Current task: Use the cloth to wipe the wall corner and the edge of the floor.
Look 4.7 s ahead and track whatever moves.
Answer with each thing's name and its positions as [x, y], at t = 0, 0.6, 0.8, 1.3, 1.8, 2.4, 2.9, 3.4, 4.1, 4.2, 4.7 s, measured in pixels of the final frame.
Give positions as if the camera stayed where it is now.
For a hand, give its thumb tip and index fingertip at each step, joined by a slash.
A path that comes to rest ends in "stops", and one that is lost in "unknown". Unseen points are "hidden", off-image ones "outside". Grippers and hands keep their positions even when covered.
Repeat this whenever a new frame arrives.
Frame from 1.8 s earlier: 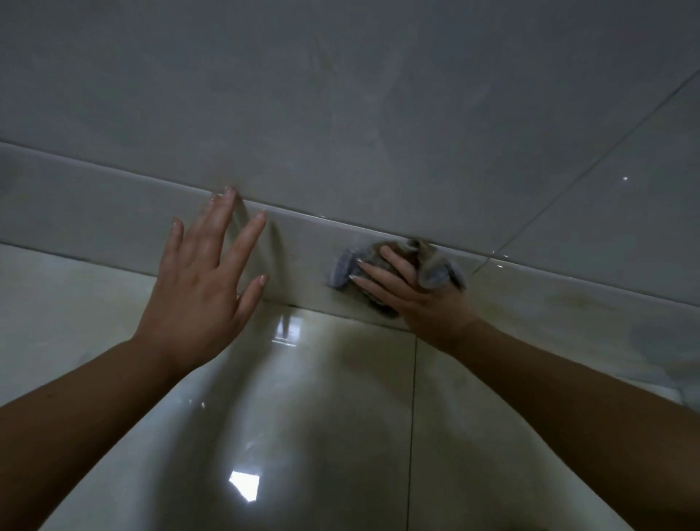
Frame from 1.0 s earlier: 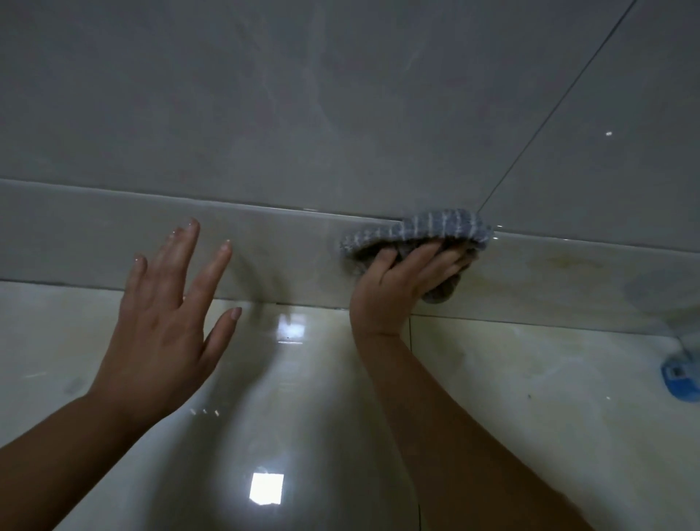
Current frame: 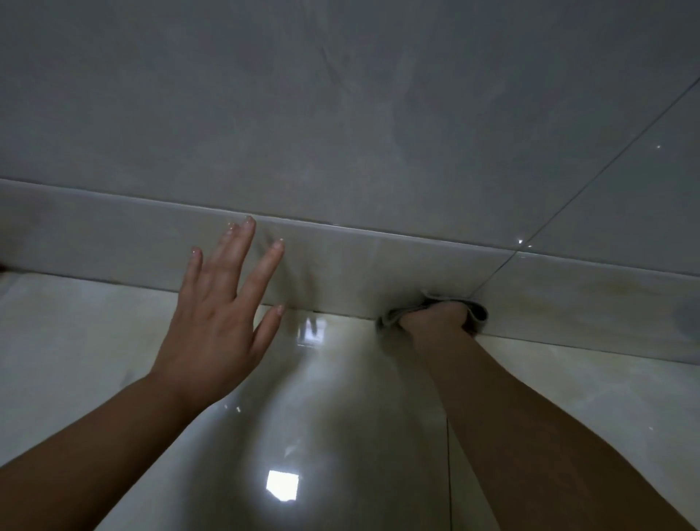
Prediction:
gray striped cloth: [433, 309] [574, 260] [652, 256] [602, 286] [511, 281] [557, 289] [515, 290] [496, 290] [535, 324] [560, 314] [615, 299]
left hand: [277, 303]/[269, 240] [458, 304]/[474, 197] [565, 263]/[596, 122] [524, 311]/[560, 248] [448, 324]/[472, 267] [453, 309]/[473, 251] [453, 314]/[468, 255] [457, 311]/[477, 250] [481, 325]/[495, 267] [483, 323]/[496, 265] [498, 325]/[523, 269]
right hand: [416, 283]/[416, 287] [630, 234]/[575, 203] outside/[669, 202] [614, 288]/[627, 301] [552, 272]/[531, 253] [521, 291]/[571, 286] [461, 318]/[469, 286] [453, 314]/[458, 278] [510, 348]/[524, 320] [529, 332]/[550, 303] [578, 304]/[611, 285]

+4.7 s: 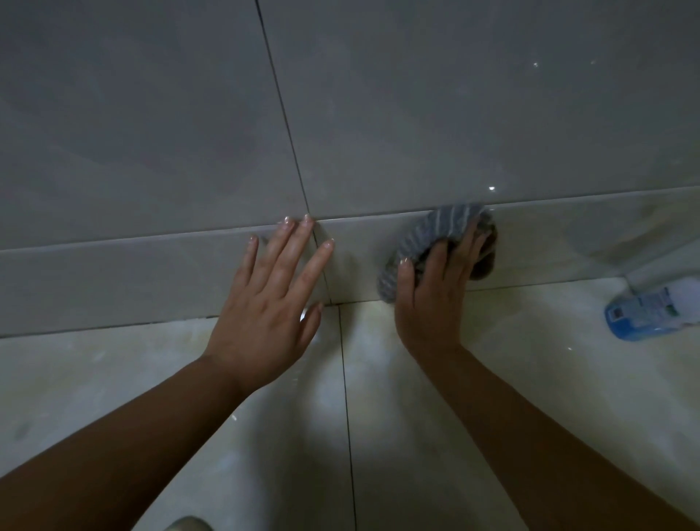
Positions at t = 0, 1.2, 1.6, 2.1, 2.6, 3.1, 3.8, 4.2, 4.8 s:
gray striped cloth: [440, 243] [552, 232] [557, 238] [531, 238] [345, 294] [412, 279] [437, 276] [475, 280] [582, 232]
left hand: [319, 297]/[321, 237] [423, 286]/[443, 223] [407, 298]/[428, 235] [312, 325]/[319, 267] [262, 330]/[263, 273] [288, 315]/[289, 254] [340, 314]/[351, 256] [388, 309]/[407, 251] [456, 291]/[488, 231]
right hand: [408, 256]/[436, 229] [550, 228]/[600, 214] [565, 229]/[589, 234] [538, 229]/[567, 232] [366, 281]/[387, 282] [419, 267]/[442, 262] [456, 259]/[453, 252] [514, 260]/[508, 267] [579, 204]/[597, 222]

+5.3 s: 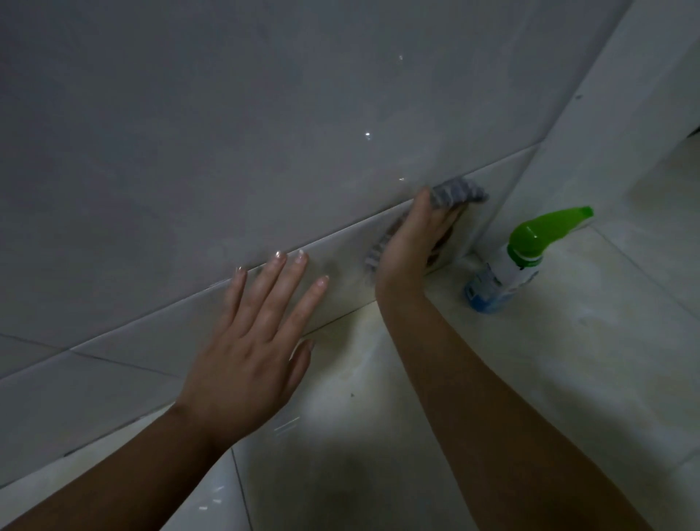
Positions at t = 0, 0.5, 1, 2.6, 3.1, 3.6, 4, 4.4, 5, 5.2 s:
gray striped cloth: [433, 215] [463, 201] [486, 193] [409, 246] [450, 240] [347, 306] [223, 367] [176, 423] [378, 412] [388, 389]
left hand: [310, 334]/[315, 270] [352, 291]/[372, 224] [367, 273]/[390, 210] [296, 336]/[311, 272] [291, 328]/[304, 264] [213, 370]/[216, 305] [99, 455]/[95, 375] outside [311, 426]/[317, 401] [289, 399]/[282, 364]
right hand: [412, 190]/[433, 189] [447, 189]/[483, 183] [466, 186]/[502, 175] [401, 231]/[428, 233] [448, 232]/[446, 230] [360, 283]/[361, 286] [247, 340]/[226, 331] [212, 376]/[163, 382] [393, 374]/[364, 329] [442, 353]/[410, 330]

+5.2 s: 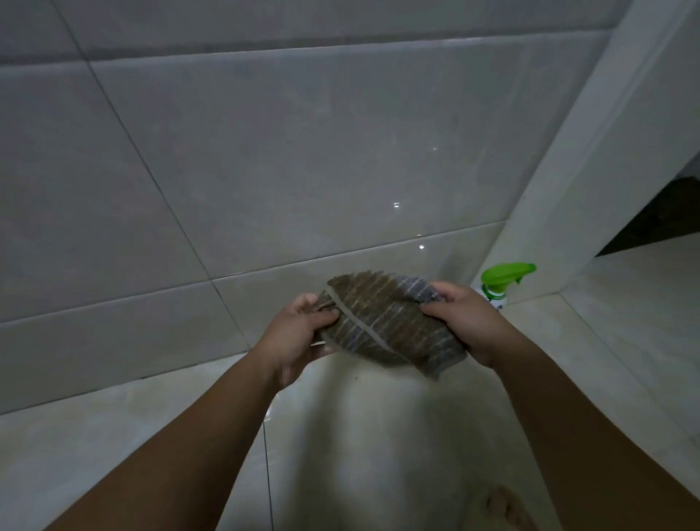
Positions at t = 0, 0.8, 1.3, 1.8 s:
left hand: [338, 314]/[338, 295] [388, 328]/[379, 313] [390, 335]/[370, 296] [363, 333]/[381, 318]
right hand: [421, 308]/[406, 292] [426, 291]/[410, 287] [391, 290]/[380, 288] [396, 318]/[374, 342]

